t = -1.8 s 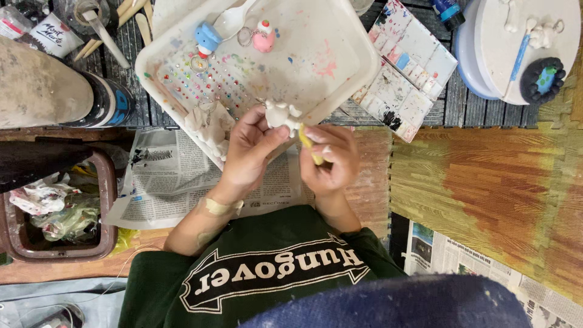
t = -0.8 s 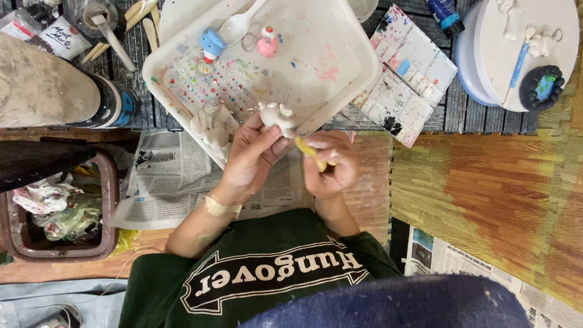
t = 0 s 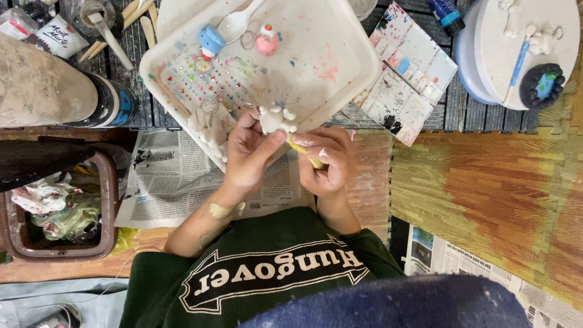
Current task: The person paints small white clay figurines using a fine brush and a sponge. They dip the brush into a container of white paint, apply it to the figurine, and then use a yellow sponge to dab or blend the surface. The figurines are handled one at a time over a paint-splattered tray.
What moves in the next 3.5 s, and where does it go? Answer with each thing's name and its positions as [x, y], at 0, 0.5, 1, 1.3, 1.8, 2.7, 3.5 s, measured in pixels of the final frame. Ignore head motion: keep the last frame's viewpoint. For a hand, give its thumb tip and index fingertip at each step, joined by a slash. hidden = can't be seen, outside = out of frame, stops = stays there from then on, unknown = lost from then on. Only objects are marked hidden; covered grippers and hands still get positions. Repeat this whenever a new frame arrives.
white clay figurine keychain: [276, 119] [280, 120] [279, 124] [281, 128] stops
round yellow sponge: [305, 151] [313, 150] [324, 143] [317, 148] [313, 151] [326, 144] [322, 148]
left hand: [281, 134]/[276, 115] [278, 134]/[282, 114] [284, 139]/[275, 109] [285, 137]/[276, 114] [284, 136]/[276, 114] [277, 146]/[280, 116] [284, 143]/[280, 115]
right hand: [305, 141]/[320, 146] [305, 141]/[329, 145] [314, 137]/[333, 138] [308, 140]/[324, 141] [307, 140]/[321, 144] [318, 142]/[338, 140] [308, 139]/[324, 143]

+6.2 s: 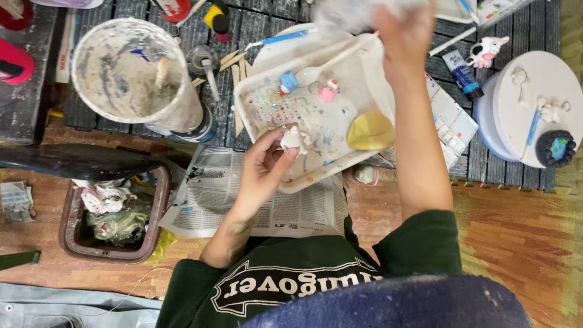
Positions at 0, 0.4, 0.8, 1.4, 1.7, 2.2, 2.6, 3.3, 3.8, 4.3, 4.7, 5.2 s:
white clay figurine keychain: [293, 139] [327, 157] [338, 161] [334, 158] [327, 160] [328, 162] [324, 153] [325, 158] [316, 157] [306, 151] [298, 142] [305, 145]
round yellow sponge: [370, 131] [370, 131] [370, 131] [370, 131] [370, 131] [370, 131] [370, 131] [370, 131] [370, 131] [370, 131] [348, 144] [339, 166]
clear spray bottle: [355, 15] [380, 176] [363, 183] [368, 181] [368, 179] [368, 183] [357, 179] [370, 172] [399, 81] [381, 91] stops
left hand: [295, 153]/[291, 129] [319, 168]/[324, 143] [327, 167]/[333, 149] [314, 154]/[330, 147] [322, 165]/[330, 150] [325, 172]/[329, 149] [312, 154]/[328, 143] [312, 153]/[330, 148] [312, 167]/[323, 147] [300, 156]/[309, 139] [294, 152]/[300, 132] [308, 155]/[306, 129]
right hand: [402, 3]/outside [366, 168]/[370, 162] [353, 188]/[352, 174] [355, 184]/[356, 173] [348, 182]/[368, 167] [346, 184]/[370, 166] [341, 175]/[354, 166] [349, 168]/[386, 158] [384, 85]/[432, 62] [356, 142]/[396, 115] [344, 165]/[355, 148] [329, 169]/[346, 163]

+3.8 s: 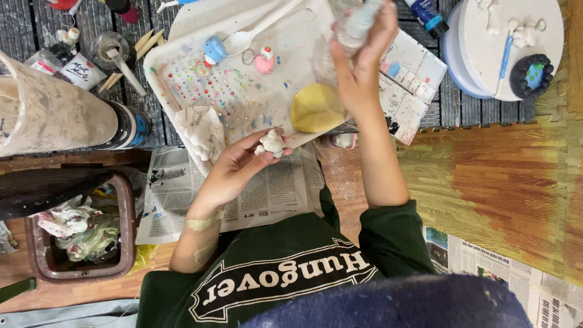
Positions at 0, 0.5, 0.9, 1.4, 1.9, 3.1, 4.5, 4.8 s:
white clay figurine keychain: [271, 143] [260, 138] [248, 130] [255, 132] [261, 132] [266, 135] [269, 140] [269, 141]
round yellow sponge: [317, 108] [317, 108] [301, 123] [291, 153] [279, 159] [290, 151] [291, 155] [299, 154]
clear spray bottle: [346, 38] [321, 57] stops
left hand: [268, 156]/[277, 130] [253, 145]/[261, 123] [243, 143]/[249, 117] [261, 143]/[252, 114] [263, 143]/[252, 114] [266, 143]/[255, 117] [266, 148]/[263, 127] [266, 149]/[263, 128]
right hand: [334, 45]/[383, 6] [309, 120]/[346, 83] [307, 144]/[315, 124] [288, 154]/[304, 144] [271, 147]/[275, 149] [277, 140]/[283, 140] [285, 142]/[288, 141] [292, 142]/[297, 139]

